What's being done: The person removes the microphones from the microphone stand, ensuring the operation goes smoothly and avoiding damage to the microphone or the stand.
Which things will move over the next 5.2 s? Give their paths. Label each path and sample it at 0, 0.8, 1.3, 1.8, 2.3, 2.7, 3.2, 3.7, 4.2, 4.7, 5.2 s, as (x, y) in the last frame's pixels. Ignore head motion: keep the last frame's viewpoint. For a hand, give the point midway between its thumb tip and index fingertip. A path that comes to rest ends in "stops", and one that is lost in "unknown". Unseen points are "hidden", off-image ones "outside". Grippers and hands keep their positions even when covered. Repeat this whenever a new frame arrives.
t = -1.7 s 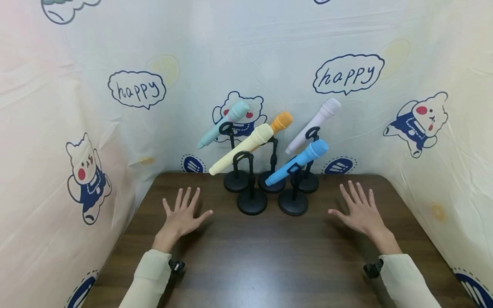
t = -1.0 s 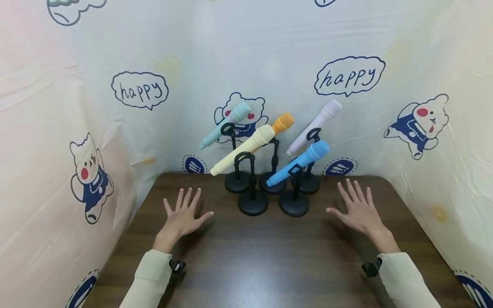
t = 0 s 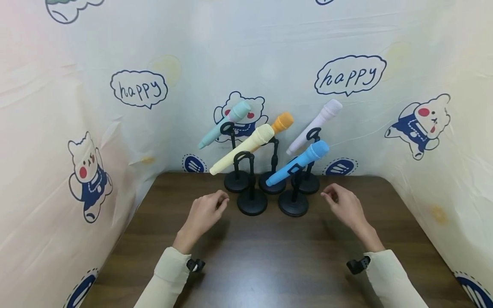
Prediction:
blue microphone: (299, 163) (299, 163) (299, 163) (299, 162) (299, 162) (299, 164) (299, 170) (293, 178) (280, 186) (274, 192) (271, 193)
black microphone stand: (295, 191) (295, 191) (295, 191) (295, 190) (295, 191) (296, 192) (296, 199) (289, 210) (280, 218) (275, 223) (272, 224)
left hand: (219, 202) (259, 187) (273, 172) (282, 165) (287, 167) (288, 168) (288, 174) (281, 182) (269, 192) (263, 198) (260, 199)
right hand: (316, 195) (301, 187) (297, 179) (290, 183) (289, 187) (290, 188) (290, 194) (283, 202) (272, 210) (267, 215) (265, 217)

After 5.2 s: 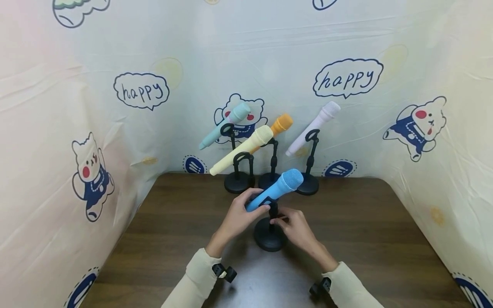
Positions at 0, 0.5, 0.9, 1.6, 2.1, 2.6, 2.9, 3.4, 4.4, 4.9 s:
blue microphone: (270, 193) (270, 194) (271, 194) (272, 193) (272, 193) (269, 194) (267, 194) (262, 196) stops
left hand: (259, 199) (264, 195) (273, 193) (275, 193) (273, 193) (271, 193) (268, 193) (263, 193) (261, 196) (259, 193)

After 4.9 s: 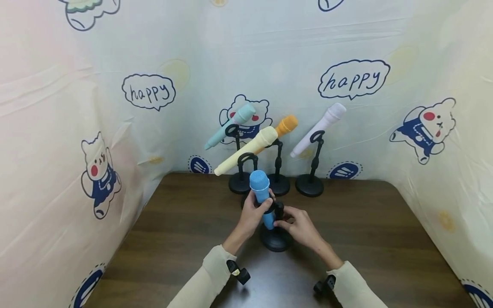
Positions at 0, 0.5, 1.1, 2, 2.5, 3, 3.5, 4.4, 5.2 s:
blue microphone: (263, 198) (264, 198) (264, 198) (264, 196) (264, 196) (264, 193) (263, 189) (262, 185) (261, 180)
left hand: (263, 194) (261, 190) (261, 189) (262, 188) (261, 188) (261, 184) (260, 179) (259, 175) (259, 170)

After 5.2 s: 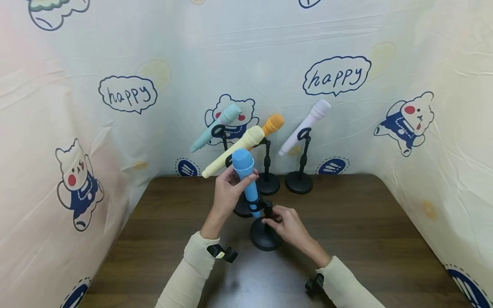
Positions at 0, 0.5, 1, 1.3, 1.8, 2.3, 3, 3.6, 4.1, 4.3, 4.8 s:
blue microphone: (249, 181) (248, 178) (240, 164) (238, 159) (235, 154) (225, 151) (208, 154) (196, 161) (187, 169) (184, 172) (178, 180)
left hand: (246, 171) (245, 168) (235, 152) (232, 144) (228, 139) (219, 134) (203, 137) (193, 146) (186, 154) (184, 157) (178, 163)

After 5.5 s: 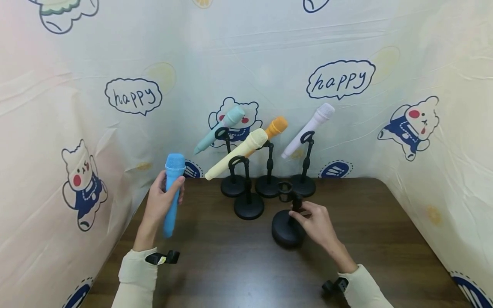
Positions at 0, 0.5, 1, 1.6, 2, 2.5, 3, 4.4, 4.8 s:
blue microphone: (173, 193) (167, 204) (162, 212) (157, 220) (153, 224) (148, 230) (144, 233) stops
black microphone stand: (293, 215) (311, 208) (332, 201) (348, 196) (356, 192) (366, 188) (374, 187) (380, 190) (379, 190)
left hand: (173, 175) (168, 185) (162, 192) (156, 203) (150, 208) (144, 215) (140, 219) stops
right hand: (284, 212) (303, 205) (324, 199) (341, 193) (349, 188) (359, 184) (366, 182) (373, 183) (372, 185)

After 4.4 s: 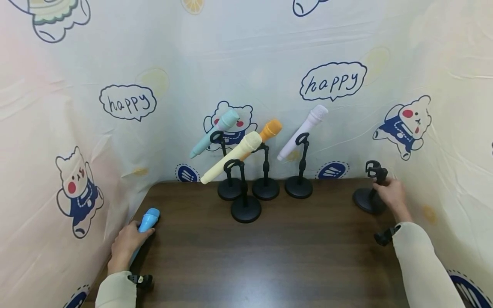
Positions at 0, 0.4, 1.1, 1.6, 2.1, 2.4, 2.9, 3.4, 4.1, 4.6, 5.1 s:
left hand: (137, 227) (137, 228) (135, 224) (154, 204) (189, 187) (205, 180) (220, 165) (224, 157) (226, 158) (227, 159) (233, 162)
right hand: (369, 183) (368, 185) (371, 184) (360, 187) (317, 187) (296, 187) (267, 186) (247, 182) (233, 185) (234, 187) (239, 189)

